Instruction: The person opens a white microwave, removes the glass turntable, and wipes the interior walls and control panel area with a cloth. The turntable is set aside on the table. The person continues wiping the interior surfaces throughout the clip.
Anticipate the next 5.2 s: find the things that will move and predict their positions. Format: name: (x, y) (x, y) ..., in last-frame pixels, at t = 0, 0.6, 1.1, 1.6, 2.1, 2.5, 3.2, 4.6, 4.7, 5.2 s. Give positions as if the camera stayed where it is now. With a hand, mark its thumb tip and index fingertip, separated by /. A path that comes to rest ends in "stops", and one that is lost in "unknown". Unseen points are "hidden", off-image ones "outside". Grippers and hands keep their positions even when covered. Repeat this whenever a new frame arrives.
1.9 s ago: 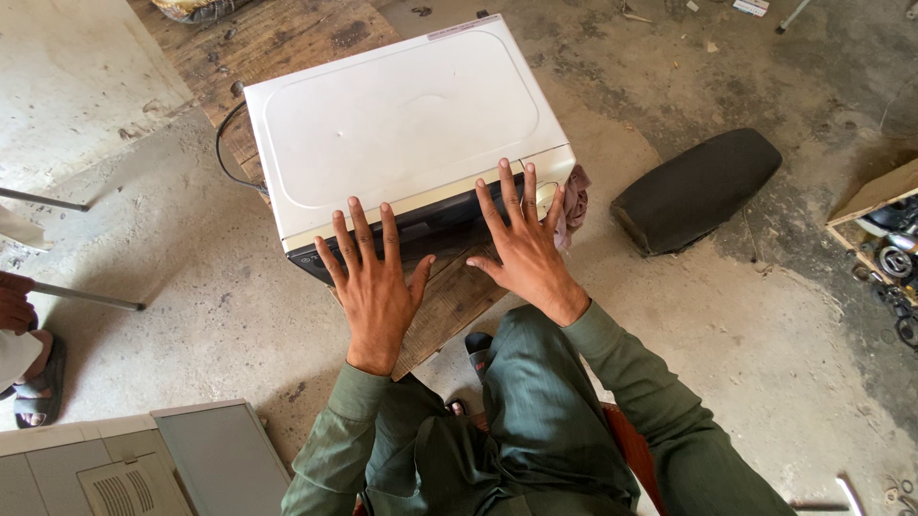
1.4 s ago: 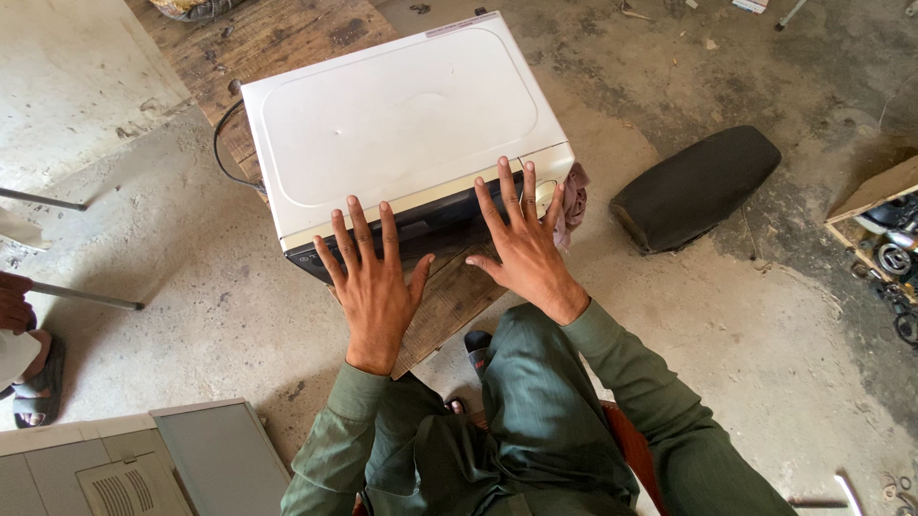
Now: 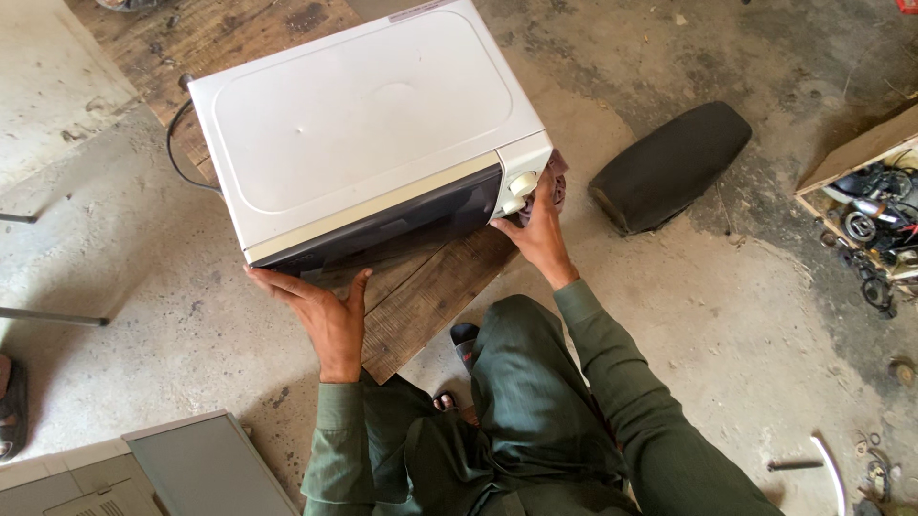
microwave door: (384, 226) (384, 226) (384, 226) (369, 228) (370, 236) (374, 246) (359, 305) (283, 351) (283, 353) (277, 362)
left hand: (370, 271)/(255, 275) (345, 252)/(237, 252) (343, 252)/(234, 254) (352, 256)/(239, 260) (355, 272)/(246, 269) (435, 274)/(396, 239) (428, 359)/(400, 301) (291, 471)/(275, 430) (291, 464)/(273, 429) (362, 296)/(339, 268)
right hand: (491, 222)/(539, 161) (489, 213)/(531, 160) (496, 212)/(533, 167) (500, 209)/(526, 176) (507, 217)/(543, 159) (519, 210)/(534, 185) (521, 214)/(535, 188) (532, 223)/(534, 224) (492, 232)/(493, 234) (413, 188)/(420, 187)

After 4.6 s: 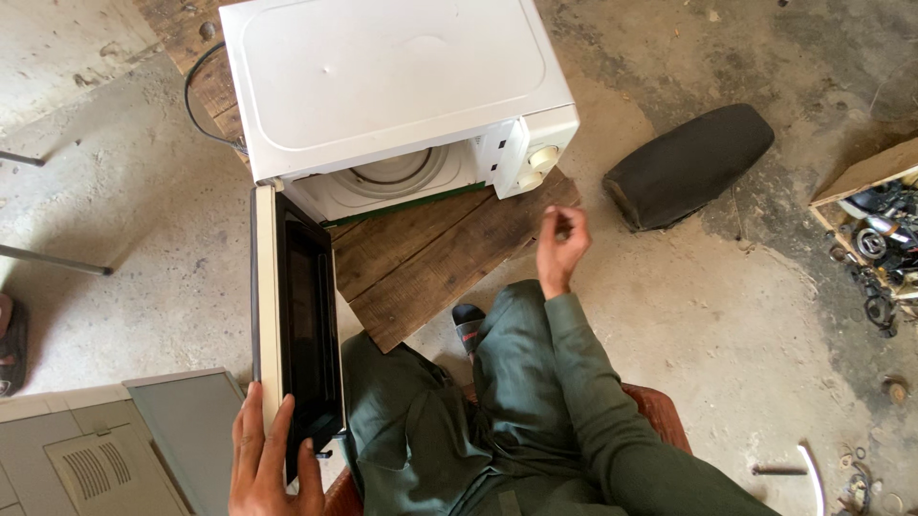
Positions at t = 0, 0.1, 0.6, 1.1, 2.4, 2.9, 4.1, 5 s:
glass turntable plate: (393, 169) (393, 169) (387, 170) (389, 173) (416, 283) (412, 276) stops
left hand: (302, 444)/(288, 402) (302, 437)/(286, 400) (382, 271)/(358, 241) (367, 197)/(340, 196) (384, 324)/(393, 337) (386, 316)/(392, 334) (387, 272)/(377, 263) (392, 265)/(383, 257)
right hand: (550, 210)/(552, 211) (511, 216)/(511, 218) (431, 166)/(437, 166) (427, 162)/(425, 169) (474, 286)/(474, 289) (467, 280)/(468, 284) (421, 194)/(401, 180) (420, 192)/(404, 185)

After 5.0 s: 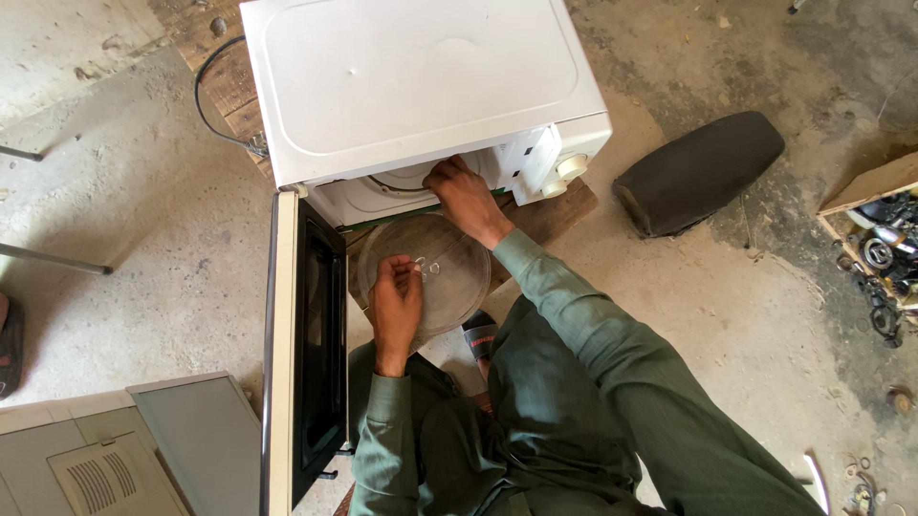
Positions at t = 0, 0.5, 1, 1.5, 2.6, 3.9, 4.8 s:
turntable roller ring: (404, 173) (421, 170) (422, 251) (430, 268) (439, 277) stops
mauve cloth: hidden hidden hidden hidden (578, 147) (736, 144) (542, 278)
left hand: (416, 266)/(407, 258) (414, 260)/(408, 248) (384, 278)/(386, 276) (408, 302)/(399, 306) (549, 266)/(545, 244) (611, 299)/(585, 233) (534, 258)/(504, 219)
right hand: (444, 192)/(428, 184) (452, 188)/(445, 180) (467, 262)/(458, 257) (493, 272)/(486, 270) (523, 249)/(524, 250) (791, 160)/(792, 128) (587, 298)/(597, 250)

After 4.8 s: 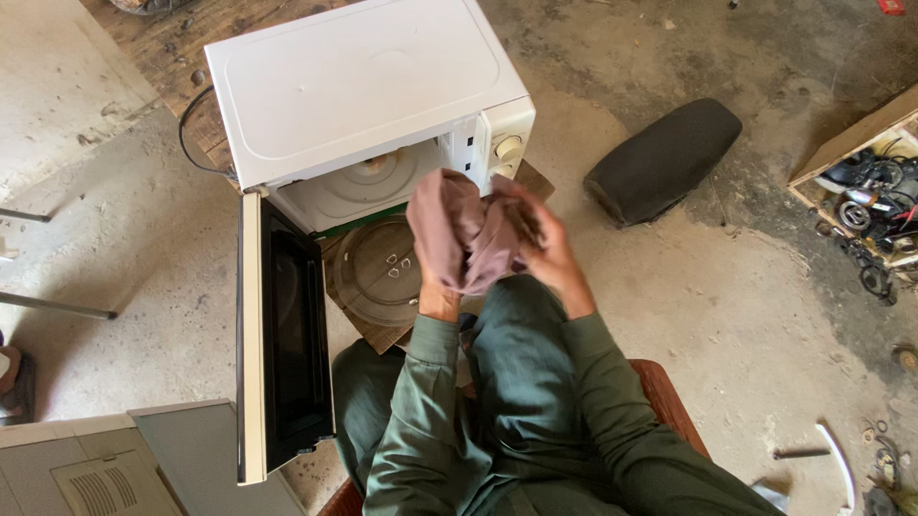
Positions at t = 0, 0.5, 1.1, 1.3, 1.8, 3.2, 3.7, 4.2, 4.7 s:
mauve cloth: (470, 232) (423, 239) (390, 205) (368, 204) (395, 170) (353, 202) (399, 171) (346, 192) (402, 175)
left hand: (446, 204)/(414, 173) (395, 230)/(392, 204) (398, 229)/(379, 210) (360, 214)/(352, 199) (372, 208)/(364, 214) (367, 217)/(348, 210) (371, 217)/(356, 212) (372, 226)/(354, 214) (372, 219)/(355, 211)
right hand: (508, 240)/(507, 193) (467, 225)/(453, 226) (395, 182)/(386, 157) (381, 195)/(371, 170) (407, 183)/(392, 152) (367, 207)/(342, 199) (402, 182)/(380, 153) (367, 210)/(345, 200) (389, 189)/(375, 161)

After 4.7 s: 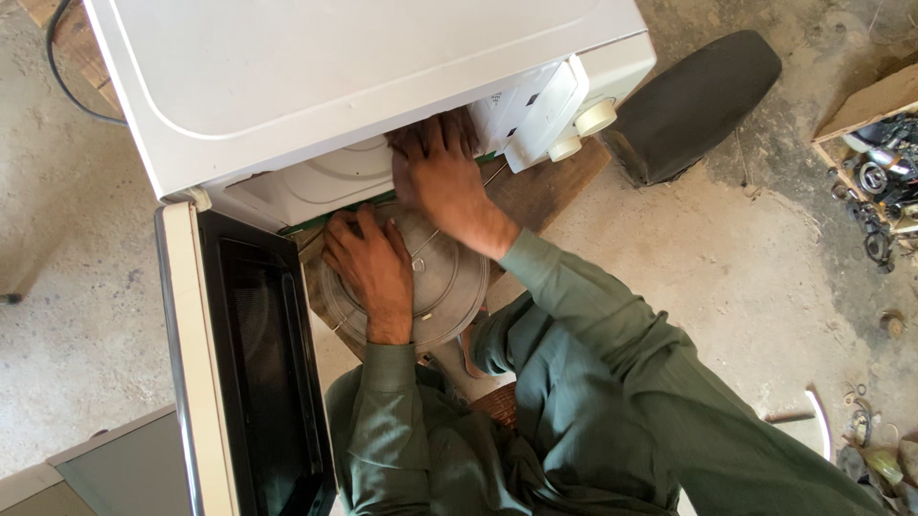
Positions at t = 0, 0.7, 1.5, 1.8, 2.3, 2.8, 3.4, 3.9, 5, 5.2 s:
mauve cloth: (425, 151) (419, 159) (410, 158) (417, 162) (365, 167) (411, 157) (373, 177) (362, 183) (362, 151) (386, 156)
left hand: (389, 220)/(365, 208) (391, 222)/(366, 211) (393, 220)/(368, 208) (392, 221)/(368, 208) (398, 232)/(366, 212) (388, 222)/(366, 210) (356, 223)/(349, 228) (355, 222)/(349, 222) (400, 170)/(406, 131) (450, 169)/(432, 113)
right hand: (413, 176)/(396, 134) (410, 158)/(416, 149) (384, 172)/(397, 138) (399, 156)/(400, 129) (382, 204)/(361, 180) (403, 176)/(388, 143) (397, 198)/(359, 179) (388, 196)/(356, 165) (436, 179)/(428, 163) (452, 156)/(450, 151)

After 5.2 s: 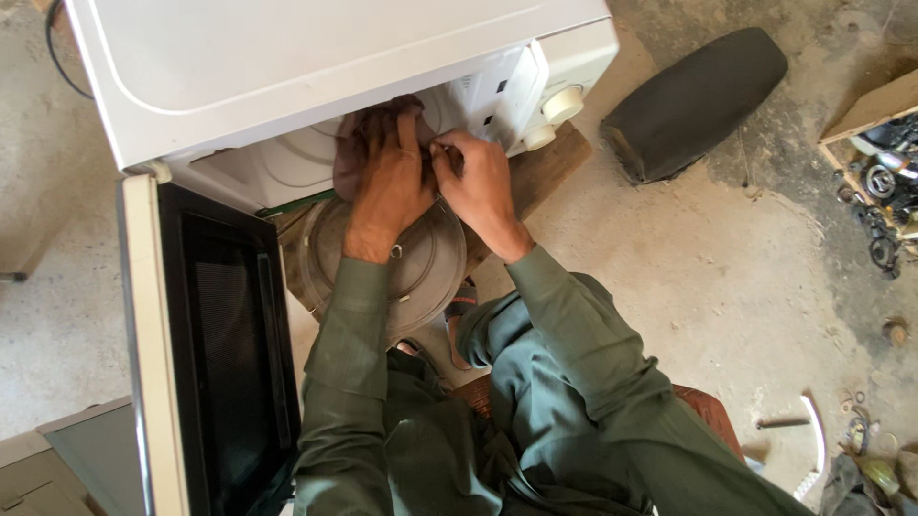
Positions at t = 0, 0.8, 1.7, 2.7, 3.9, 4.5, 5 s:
mauve cloth: (370, 143) (375, 135) hidden (434, 124) (481, 118) (475, 108) (485, 106)
left hand: (434, 158)/(416, 101) (378, 129)/(361, 118) (304, 116)/(289, 111) (430, 133)/(435, 110) (490, 131)/(467, 95) (492, 117)/(440, 79) (496, 113)/(451, 78)
right hand: (434, 145)/(433, 140) (428, 149)/(426, 145) (428, 154)/(427, 149) (431, 160)/(432, 148) (570, 103)/(614, 72) (572, 101)/(608, 71) (580, 105)/(609, 70)

